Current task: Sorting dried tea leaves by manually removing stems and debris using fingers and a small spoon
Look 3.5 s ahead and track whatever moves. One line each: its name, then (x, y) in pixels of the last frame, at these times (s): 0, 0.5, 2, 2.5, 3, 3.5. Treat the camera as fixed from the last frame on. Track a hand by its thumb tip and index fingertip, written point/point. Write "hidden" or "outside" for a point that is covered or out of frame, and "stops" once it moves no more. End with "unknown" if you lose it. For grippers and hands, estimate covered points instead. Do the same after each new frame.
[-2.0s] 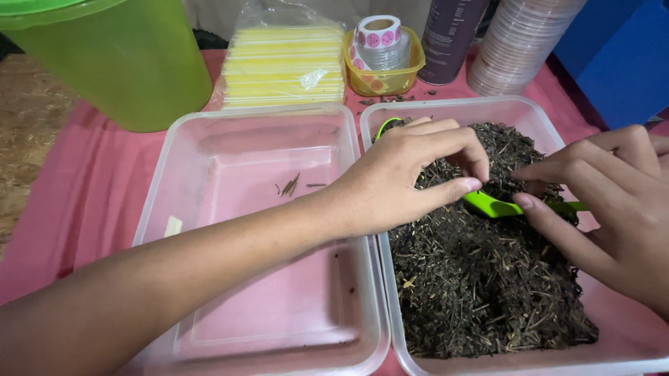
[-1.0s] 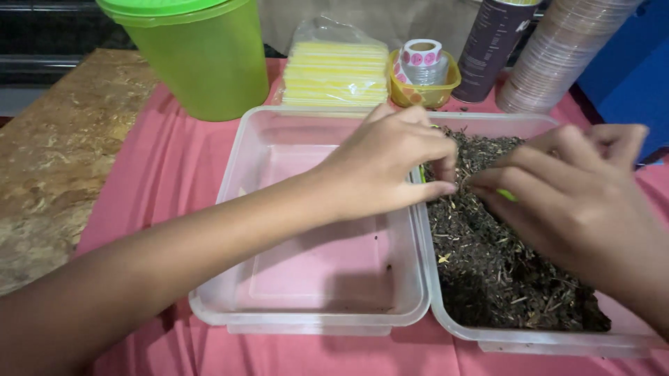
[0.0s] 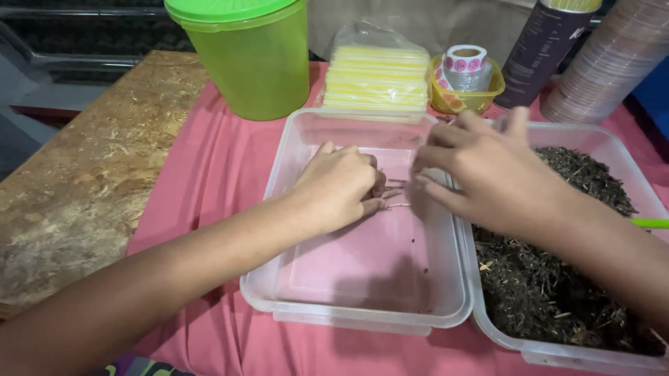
green plastic spoon: (640, 222) (640, 222) (614, 228) (630, 190) (559, 227) (618, 194)
left hand: (382, 204)/(370, 199) (453, 179)/(465, 136) (547, 150)/(552, 165) (522, 127)/(518, 147) (521, 128)/(523, 148) (521, 130)/(523, 149)
right hand: (419, 187)/(422, 173) (596, 210)/(619, 198) (570, 248)/(608, 252) (631, 194)/(635, 227) (565, 250)/(571, 265) (632, 212)/(623, 219)

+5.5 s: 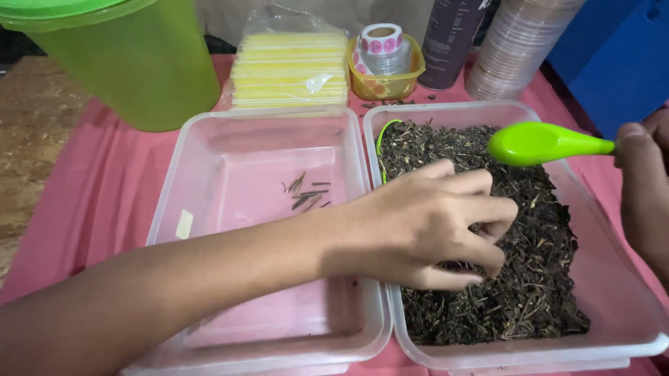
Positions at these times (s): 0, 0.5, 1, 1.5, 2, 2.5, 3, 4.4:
green plastic spoon: hidden (546, 147) (541, 137) (528, 140) (529, 165) (524, 170) (521, 136) (456, 136)
dark brown tea stem: hidden hidden hidden hidden (476, 166) (458, 146) (436, 108) (415, 104)
left hand: (479, 285)/(476, 266) (457, 270)/(468, 268) (470, 254)/(476, 243) (451, 166)/(468, 157) (464, 172)/(473, 163) (449, 152)/(458, 144) (418, 118)/(428, 119) (395, 113)/(406, 125)

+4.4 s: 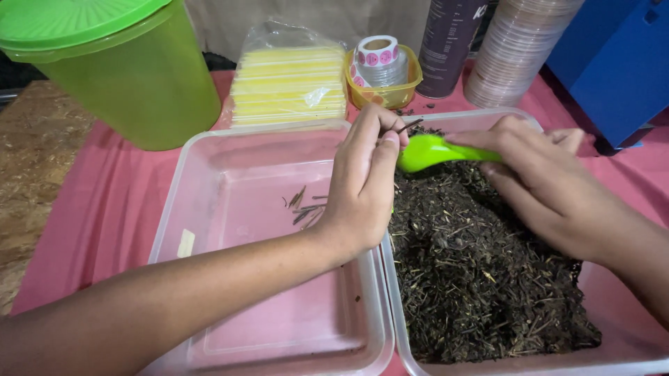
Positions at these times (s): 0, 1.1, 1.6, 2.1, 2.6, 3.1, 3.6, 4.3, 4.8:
green plastic spoon: (455, 153) (507, 171) (531, 183) (513, 197) (525, 204) (512, 252) (514, 207) (541, 148) (543, 149)
dark brown tea stem: (411, 125) (455, 173) (470, 188) (455, 166) (460, 161) (460, 162) (459, 172) (455, 166) (457, 165)
left hand: (391, 135)/(403, 145) (444, 182)/(443, 175) (454, 184)/(452, 182) (449, 169)/(444, 164) (449, 165)/(452, 164) (447, 168)/(463, 152) (452, 178)/(459, 165) (446, 175)/(452, 156) (447, 174)/(455, 162)
right hand: (489, 169)/(450, 140) (545, 160)/(519, 171) (570, 164)/(526, 175) (564, 196)/(528, 184) (541, 202)/(542, 199) (520, 234)/(537, 251) (525, 199)/(537, 207) (564, 148)/(575, 138) (555, 160)/(556, 157)

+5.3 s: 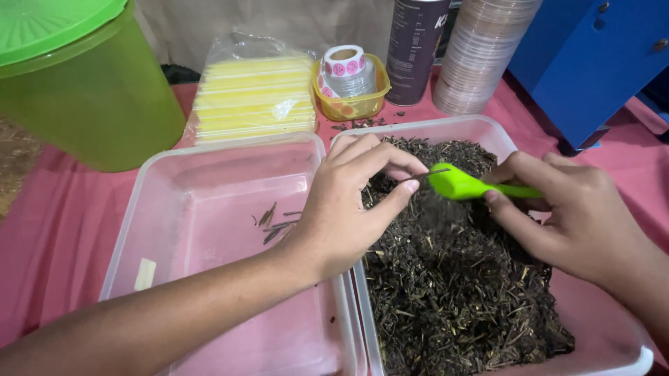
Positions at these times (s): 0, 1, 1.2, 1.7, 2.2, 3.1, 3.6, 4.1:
green plastic spoon: (484, 189) (497, 147) (487, 163) (480, 191) (477, 189) (479, 179) (477, 184) (468, 186)
left hand: (414, 183)/(424, 173) (415, 181)/(423, 172) (415, 182)/(423, 173) (416, 182)/(424, 175) (415, 176)/(425, 171) (422, 189)/(426, 174) (434, 201)/(441, 192) (434, 203)/(443, 192)
right hand: (494, 200)/(490, 185) (516, 162)/(528, 159) (510, 173)/(531, 185) (491, 196)/(503, 200) (503, 186)/(503, 200) (500, 172)/(496, 161) (509, 181)/(499, 172) (473, 208)/(470, 204)

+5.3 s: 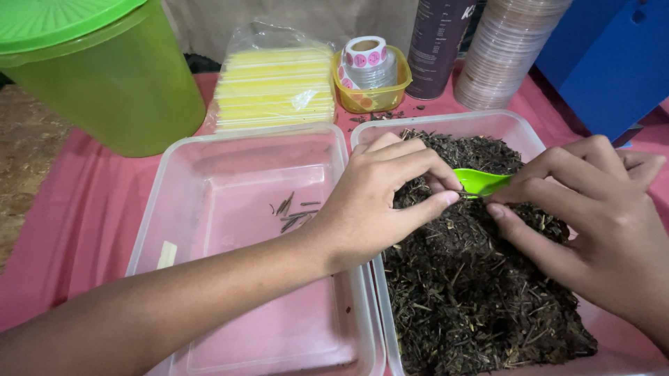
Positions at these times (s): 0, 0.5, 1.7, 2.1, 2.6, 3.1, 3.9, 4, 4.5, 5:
long brown tea stem: (474, 197) (474, 200) (473, 202) (475, 204) stops
left hand: (457, 195)/(454, 193) (458, 196)/(459, 192) (456, 191)/(459, 189) (455, 208)/(449, 209) (447, 216)/(444, 208) (455, 218)/(452, 200) (457, 217)/(449, 212) (457, 216)/(447, 211) (462, 218)/(456, 208) (462, 214)/(460, 208)

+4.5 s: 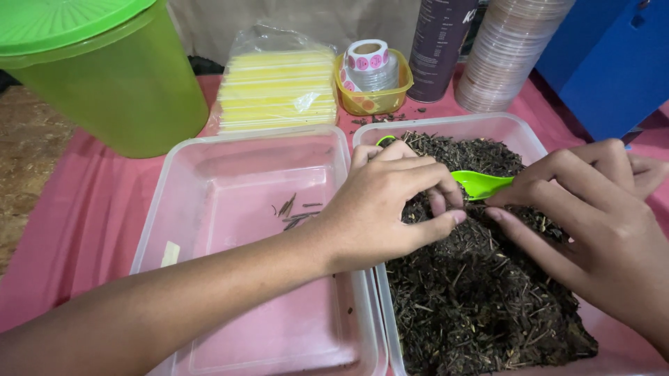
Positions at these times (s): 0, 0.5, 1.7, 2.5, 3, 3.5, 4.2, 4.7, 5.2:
left hand: (462, 219)/(456, 209) (462, 215)/(460, 208) (465, 218)/(479, 212) (465, 216)/(475, 208) (464, 212)/(472, 204) (465, 206)/(469, 198) (463, 206)/(467, 200) (471, 234)/(497, 211) (473, 239)/(499, 222)
right hand: (491, 217)/(492, 207) (492, 223)/(489, 209) (490, 223)/(495, 211) (494, 225)/(500, 211) (495, 226)/(502, 212) (488, 231)/(490, 204) (495, 221)/(493, 206) (497, 218)/(494, 200) (494, 224)/(493, 207)

